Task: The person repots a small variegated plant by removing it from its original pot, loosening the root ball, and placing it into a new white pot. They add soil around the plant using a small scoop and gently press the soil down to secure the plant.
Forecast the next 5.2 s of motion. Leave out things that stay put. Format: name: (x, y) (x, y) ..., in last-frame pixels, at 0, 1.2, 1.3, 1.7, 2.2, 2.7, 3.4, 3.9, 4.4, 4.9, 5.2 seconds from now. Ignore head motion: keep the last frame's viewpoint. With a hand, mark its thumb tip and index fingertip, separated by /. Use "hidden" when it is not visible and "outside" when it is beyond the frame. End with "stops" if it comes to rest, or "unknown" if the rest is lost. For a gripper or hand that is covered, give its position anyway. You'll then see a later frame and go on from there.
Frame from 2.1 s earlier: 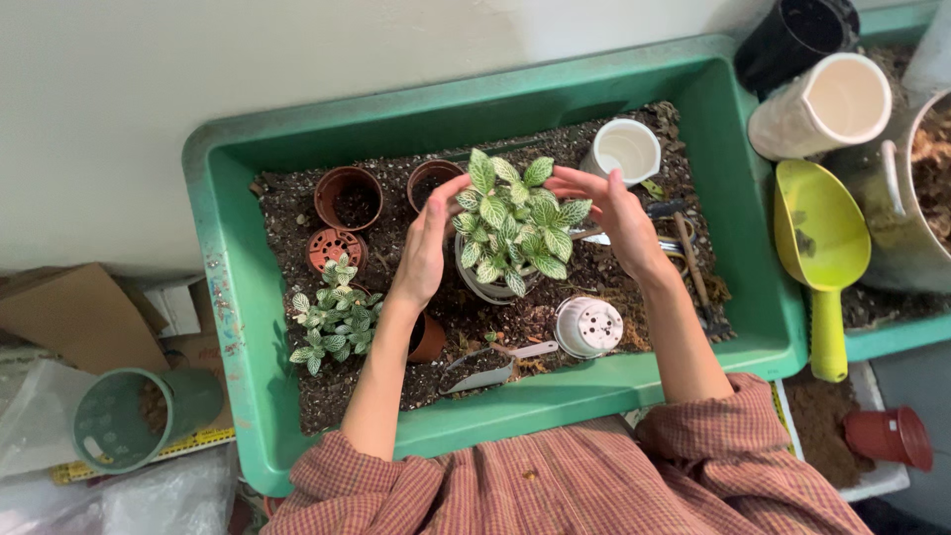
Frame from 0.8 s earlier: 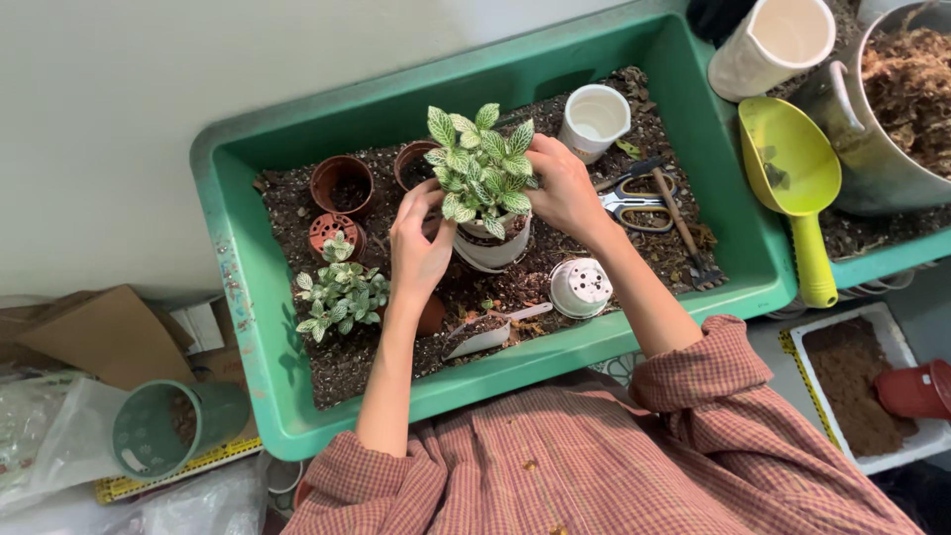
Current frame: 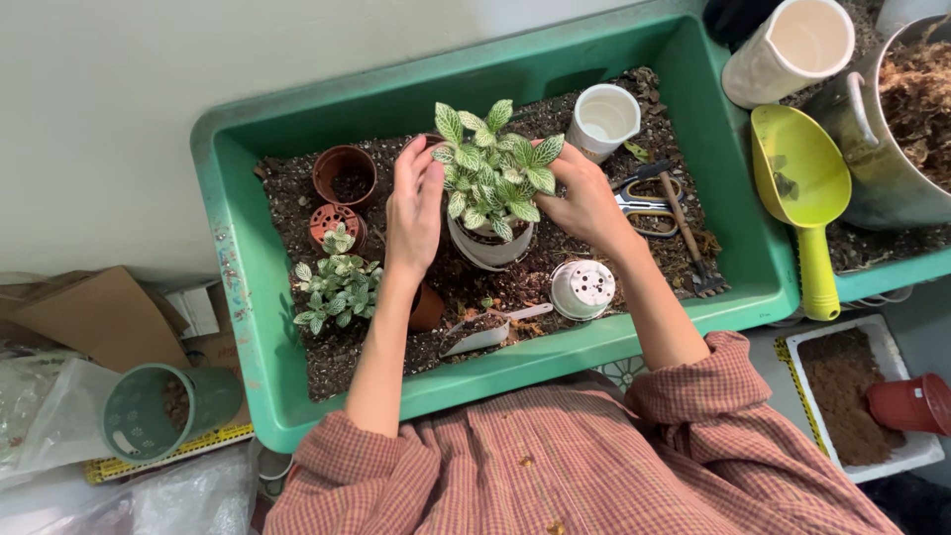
left hand: (436, 167)/(419, 138) (486, 238)/(451, 219) (490, 236)/(451, 213) (467, 238)/(441, 220) (483, 255)/(481, 242) (480, 256)/(476, 241) (495, 238)/(469, 226) (496, 223)/(482, 222) (492, 218)/(469, 208) (496, 251)/(443, 177) (479, 233)/(460, 166)
right hand: (532, 194)/(526, 160) (573, 215)/(569, 191) (557, 205)/(562, 177) (549, 214)/(565, 184) (556, 219)/(564, 193) (519, 213)/(506, 198) (610, 200)/(605, 184) (584, 213)/(579, 199) (585, 211)/(580, 195) (541, 223)/(552, 157) (519, 235)/(532, 167)

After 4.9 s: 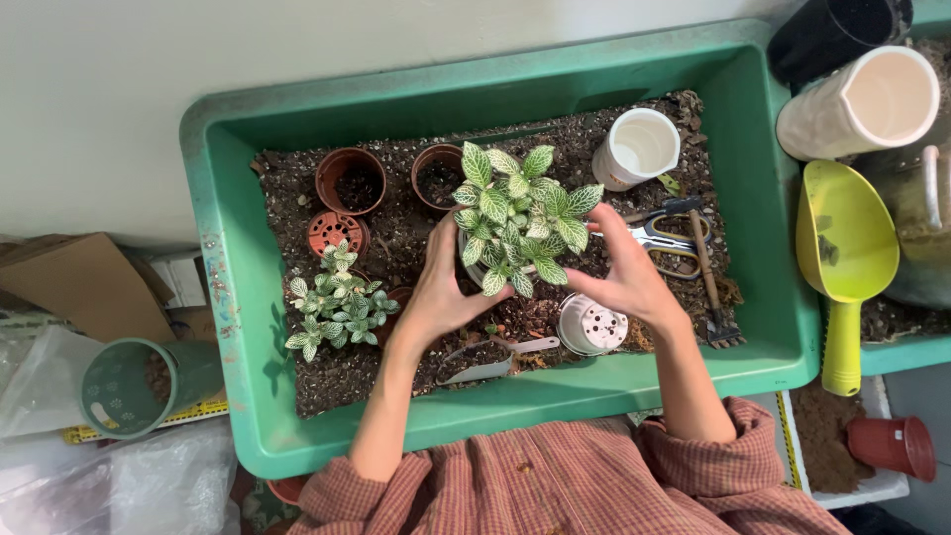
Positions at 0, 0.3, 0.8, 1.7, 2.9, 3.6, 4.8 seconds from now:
left hand: (506, 296)/(456, 209) (489, 275)/(475, 196) (475, 253)/(473, 194) (486, 237)/(478, 216) (491, 272)/(475, 241) (401, 247)/(432, 210) (455, 261)/(459, 255)
right hand: (558, 278)/(579, 206) (533, 285)/(555, 210) (539, 272)/(556, 245) (546, 242)/(546, 224) (566, 245)/(565, 223) (567, 277)/(580, 205) (563, 263)/(556, 246)

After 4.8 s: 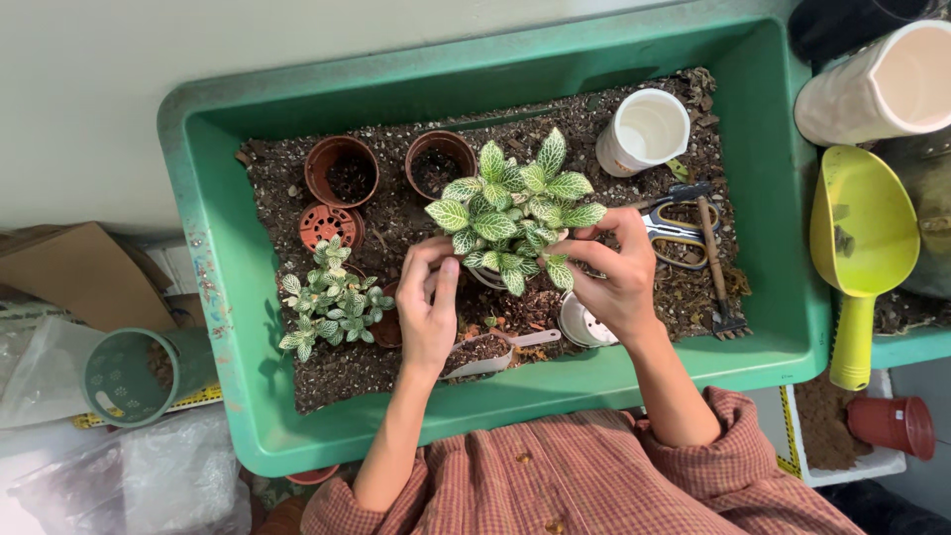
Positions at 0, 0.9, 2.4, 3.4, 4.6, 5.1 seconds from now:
left hand: (451, 261)/(456, 253) (461, 264)/(466, 254) (436, 263)/(429, 248) (445, 240)/(469, 221) (501, 282)/(451, 203) (500, 275)/(467, 189)
right hand: (564, 261)/(556, 245) (529, 274)/(529, 263) (527, 270)/(530, 257) (551, 268)/(560, 251) (601, 251)/(602, 228) (572, 239)/(574, 193)

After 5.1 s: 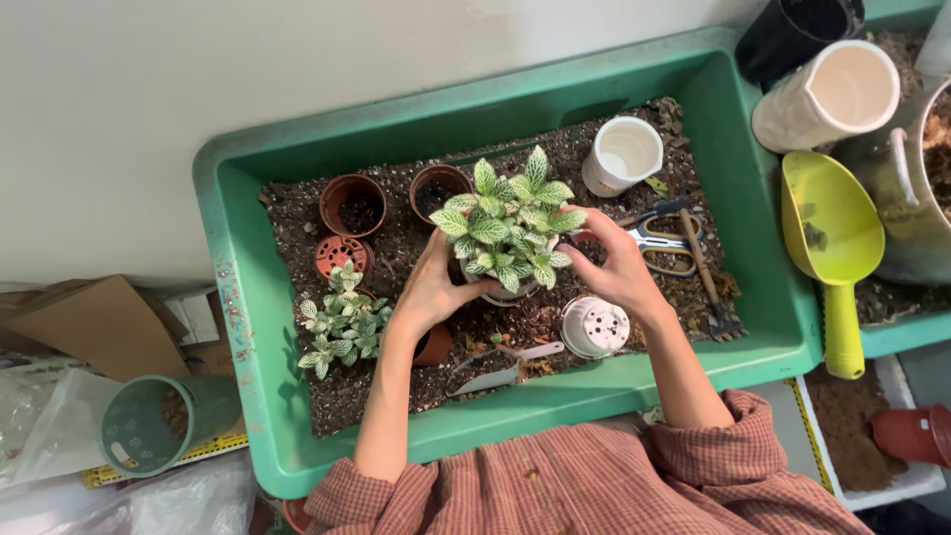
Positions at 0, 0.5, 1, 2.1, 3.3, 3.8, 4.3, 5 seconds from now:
variegated plant in white pot: (508, 226) (534, 206) stops
small translucent white scoop: (486, 370) (486, 370) (486, 370) (465, 375) (564, 107) (577, 127) (618, 157) (520, 144)
left hand: (497, 287)/(463, 211) (440, 298)/(423, 260) (287, 414)/(261, 408) (384, 414)/(376, 395) (479, 181)/(487, 178) (460, 161)/(497, 171) (587, 207)/(526, 190) (569, 187)/(507, 167)
right hand: (560, 248)/(559, 207) (702, 238)/(707, 219) (688, 281)/(688, 266) (507, 367)/(503, 355) (605, 64)/(600, 56) (610, 75)/(607, 72) (651, 97)/(652, 117) (580, 88)/(542, 107)

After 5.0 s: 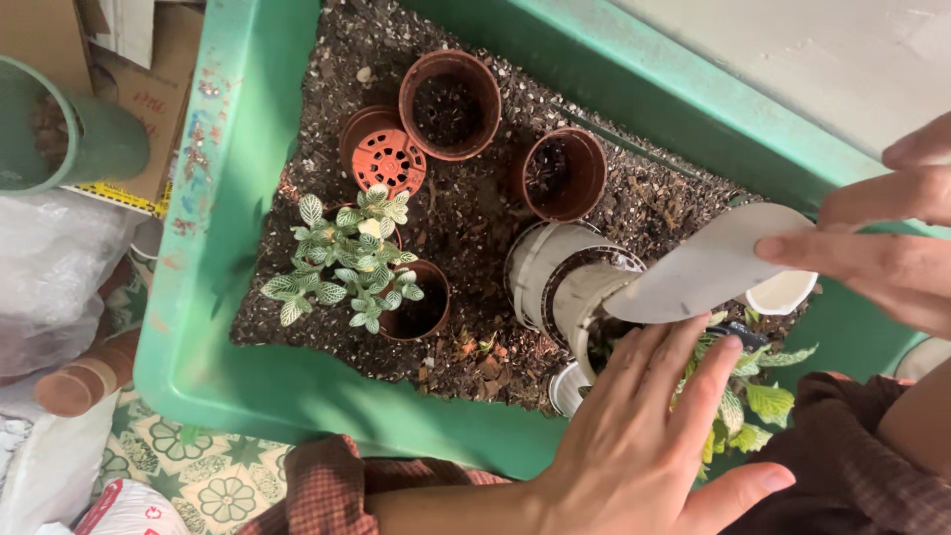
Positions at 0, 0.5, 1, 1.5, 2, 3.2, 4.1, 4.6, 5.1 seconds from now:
small translucent white scoop: (713, 267) (783, 256) (732, 433) (468, 420) (363, 358) (616, 520) outside outside outside
left hand: (780, 484)/(709, 348) (696, 445)/(669, 339) (566, 317)/(612, 313) (337, 353)/(342, 334) (217, 388)/(217, 367) outside (647, 465)/(652, 436) (678, 419)/(658, 399) (628, 392)/(633, 374)
right hand: (839, 259)/(783, 247) (866, 225)/(880, 202) (772, 447)/(787, 434) (503, 421)/(499, 386) (403, 372)/(398, 323) (632, 519)/(642, 480) (779, 531)/(792, 488) (801, 507)/(814, 466) (801, 507)/(803, 465)

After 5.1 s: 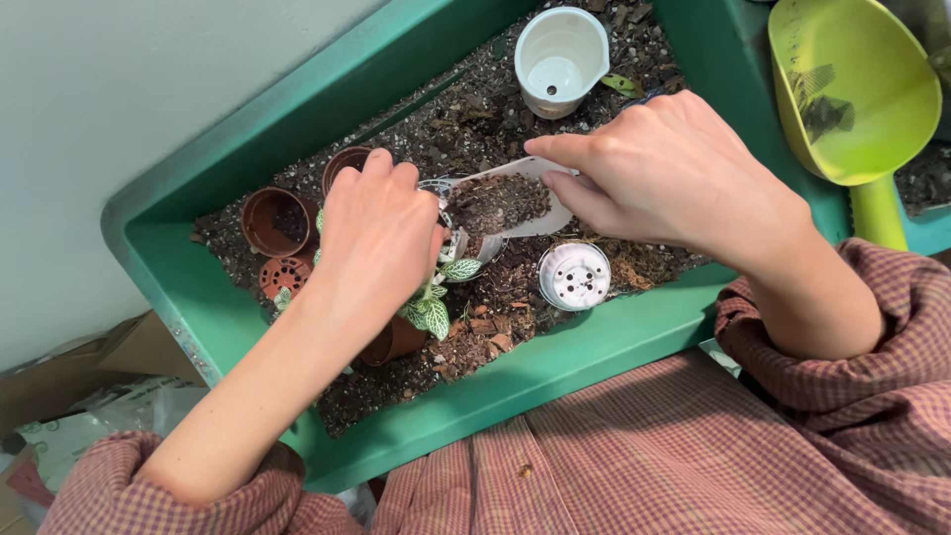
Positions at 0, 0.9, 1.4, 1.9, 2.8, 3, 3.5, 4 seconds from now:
small translucent white scoop: (508, 202) (532, 202) (490, 200) (458, 193) (450, 169) (453, 169) (479, 181) (479, 183)
left hand: (429, 236)/(411, 225) (436, 229)/(409, 217) (429, 254)/(404, 238) (430, 255)/(392, 233) (441, 267)/(400, 241) (454, 266)/(409, 247) (408, 182)/(393, 214) (397, 207)/(397, 215)
right hand: (550, 177)/(542, 148) (579, 177)/(570, 150) (518, 174)/(519, 159) (490, 176)/(470, 135) (488, 154)/(456, 114) (497, 154)/(462, 123) (529, 168)/(494, 127) (529, 173)/(493, 129)

